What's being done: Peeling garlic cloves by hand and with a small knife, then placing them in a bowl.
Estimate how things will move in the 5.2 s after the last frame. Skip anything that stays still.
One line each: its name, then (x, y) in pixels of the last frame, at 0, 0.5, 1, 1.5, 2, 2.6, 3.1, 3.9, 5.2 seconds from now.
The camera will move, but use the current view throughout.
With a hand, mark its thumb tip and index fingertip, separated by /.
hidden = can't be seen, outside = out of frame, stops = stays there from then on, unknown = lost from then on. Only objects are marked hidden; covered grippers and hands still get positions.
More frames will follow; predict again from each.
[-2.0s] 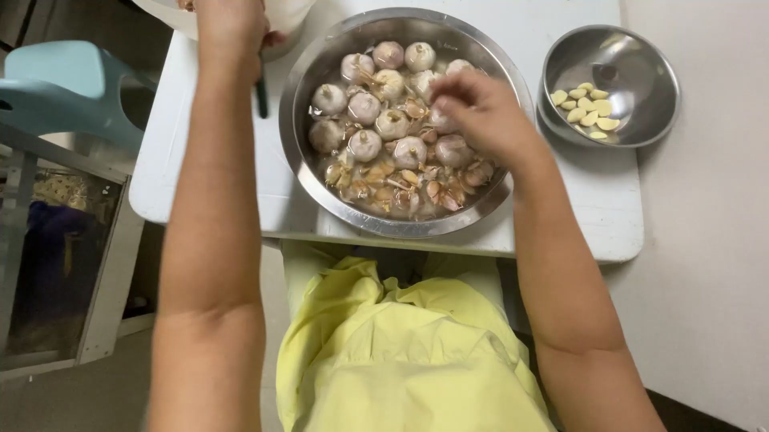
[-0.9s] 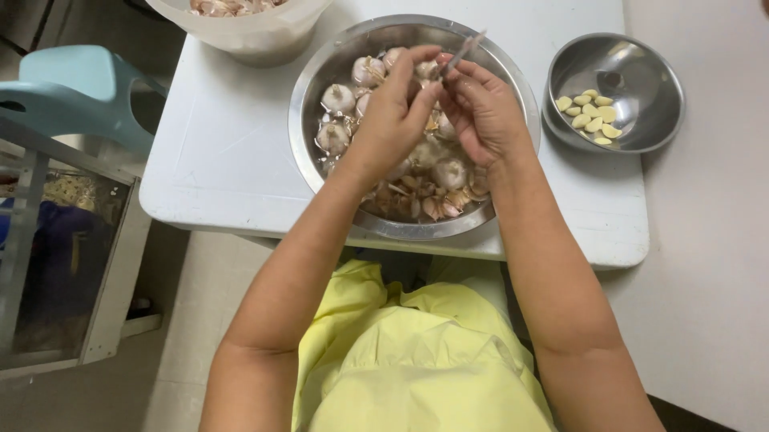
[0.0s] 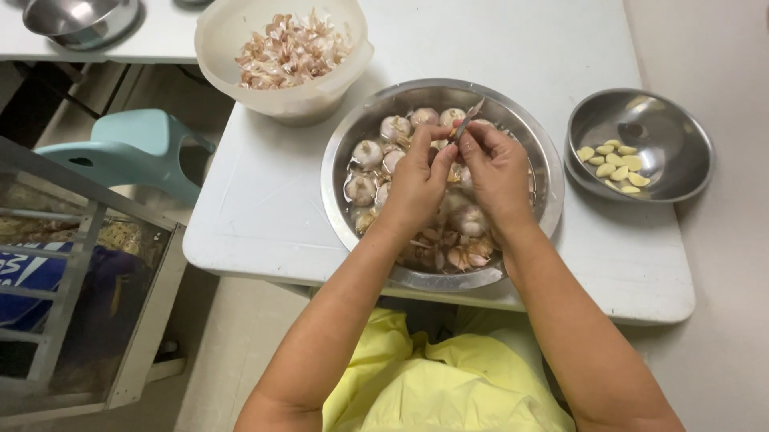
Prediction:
small knife with dark green handle: (458, 131) (457, 126) (458, 143) (455, 148) (460, 132) (448, 130) (462, 144) (451, 141) (418, 117)
left hand: (452, 148)/(454, 132) (453, 146)/(452, 126) (463, 158)/(465, 126) (459, 160)/(463, 126) (455, 147)/(460, 133) (436, 140)/(445, 139) (457, 159)/(463, 126) (441, 147)/(449, 141) (416, 136)/(423, 121)
right hand: (460, 131)/(457, 120) (461, 131)/(460, 116) (468, 139)/(461, 129) (470, 134)/(463, 123) (464, 136)/(460, 125) (463, 137)/(452, 128) (472, 131)/(463, 120) (472, 138)/(463, 126) (467, 145)/(466, 125)

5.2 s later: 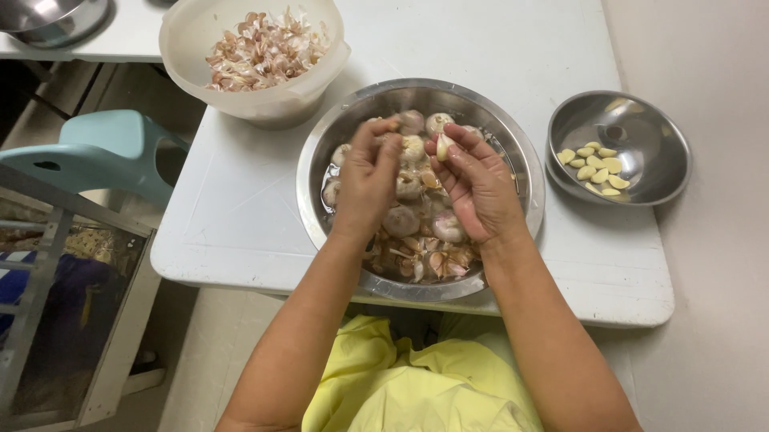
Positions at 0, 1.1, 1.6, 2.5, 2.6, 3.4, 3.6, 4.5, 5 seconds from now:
small knife with dark green handle: (396, 120) (437, 139) (438, 140) (440, 143) (438, 144) (441, 146) (440, 146) (445, 152) (441, 143)
left hand: (394, 140)/(402, 124) (424, 153)/(437, 131) (421, 155)/(434, 129) (427, 160)/(440, 127) (423, 157)/(438, 126) (426, 160)/(440, 124) (427, 161)/(439, 122) (438, 163)/(452, 117) (422, 157)/(438, 131)

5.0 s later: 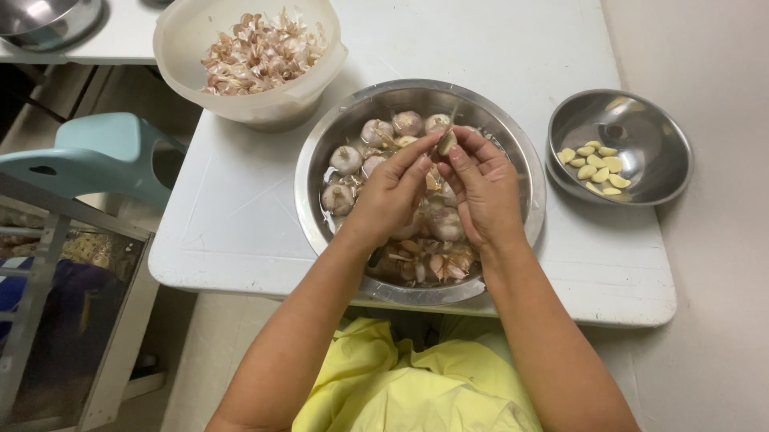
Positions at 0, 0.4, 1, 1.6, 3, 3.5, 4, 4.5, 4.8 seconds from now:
small knife with dark green handle: (439, 145) (435, 139) (435, 149) (437, 157) hidden hidden (337, 32) (412, 123) (423, 139)
left hand: (420, 160)/(436, 132) (415, 157)/(429, 132) (420, 160)/(435, 137) (424, 164)/(437, 140) (255, 46)/(248, 49) (249, 50)/(261, 43) (338, 50)/(328, 18) (404, 142)/(412, 124) (420, 153)/(424, 114)
right hand: (452, 146)/(454, 129) (451, 147)/(452, 130) (454, 143)/(451, 129) (468, 138)/(454, 127) (441, 186)/(430, 194) (454, 209)/(432, 205) (406, 246)/(408, 251) (441, 141)/(432, 127) (429, 124)/(429, 112)

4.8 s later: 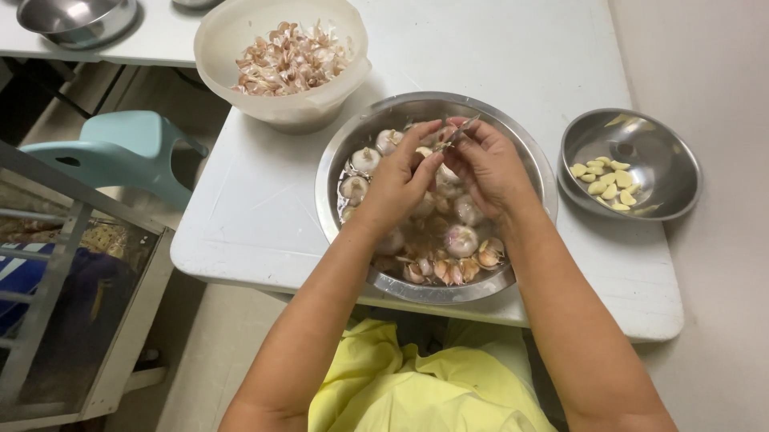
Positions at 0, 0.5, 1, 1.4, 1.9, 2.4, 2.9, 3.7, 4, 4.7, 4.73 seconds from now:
small knife with dark green handle: (445, 143) (446, 146) (454, 141) (445, 142) (439, 136) (444, 136) (443, 152) (406, 118) (452, 142) (441, 135) (441, 135)
garlic clove: (449, 140) (451, 140) (451, 141) (443, 143) (434, 143) (442, 143) (438, 157) (441, 146) (451, 138) stops
left hand: (441, 156)/(447, 120) (442, 160)/(452, 128) (443, 157)/(454, 132) (437, 150)/(448, 136) (429, 151)/(433, 140) (430, 150)/(432, 143) (433, 161)/(436, 151) (400, 132)/(402, 120) (443, 154)/(449, 131) (430, 147)/(437, 134) (429, 147)/(436, 135)
right hand: (450, 131)/(449, 120) (460, 136)/(461, 127) (450, 146)/(465, 141) (443, 151)/(453, 144) (440, 148)/(455, 129) (453, 135)/(455, 129) (438, 161)/(453, 136) (451, 153)/(452, 131) (455, 144)/(458, 125) stops

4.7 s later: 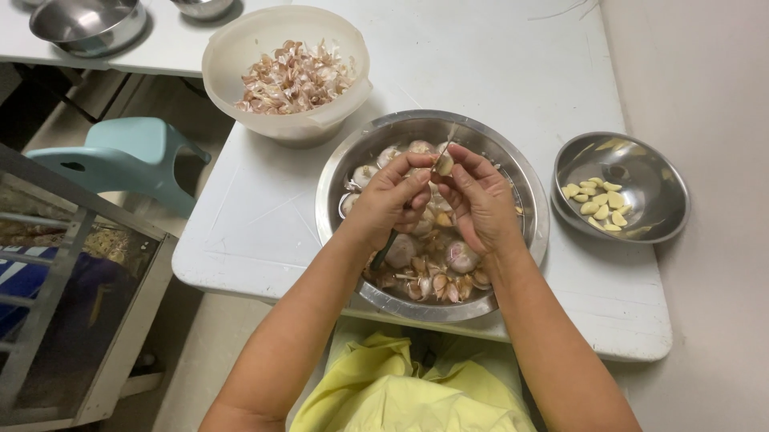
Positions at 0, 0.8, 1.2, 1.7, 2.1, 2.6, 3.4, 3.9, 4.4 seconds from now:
small knife with dark green handle: (437, 161) (437, 168) (437, 169) (437, 169) (413, 161) (324, 74) (440, 151) (456, 186) (451, 186)
garlic clove: (445, 164) (445, 164) (449, 162) (465, 161) (569, 160) hidden hidden hidden hidden
left hand: (426, 172)/(433, 160) (429, 178)/(436, 158) (422, 175)/(433, 160) (422, 175)/(434, 157) (404, 167)/(411, 151) (321, 83)/(329, 69) (445, 168)/(445, 145) (453, 201)/(460, 169) (450, 199)/(452, 179)
right hand: (454, 167)/(453, 149) (437, 172)/(448, 151) (455, 167)/(454, 146) (472, 161)/(463, 149) (577, 160)/(577, 145) (454, 203)/(447, 192) (456, 178)/(452, 165) (460, 178)/(464, 162) (448, 185)/(455, 171)

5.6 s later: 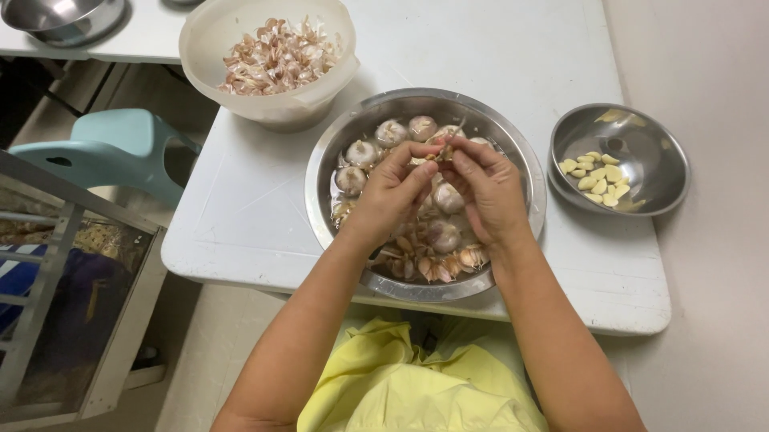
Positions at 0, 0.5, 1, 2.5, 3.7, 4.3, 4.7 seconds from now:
small knife with dark green handle: (441, 154) (427, 140) (444, 157) (441, 149) (346, 110) (303, 38) (419, 104)
garlic clove: hidden hidden hidden hidden hidden (401, 238) (434, 168)
left hand: (430, 162)/(440, 149) (413, 154)/(420, 136) (438, 169)/(451, 145) (426, 161)/(441, 142) (339, 109)/(338, 88) (309, 56)/(302, 32) (413, 124)/(410, 94)
right hand: (453, 149)/(452, 134) (453, 160)/(464, 137) (452, 155)/(468, 136) (454, 146)/(454, 130) (418, 208)/(415, 178) (401, 236)/(402, 234) (436, 167)/(433, 158)

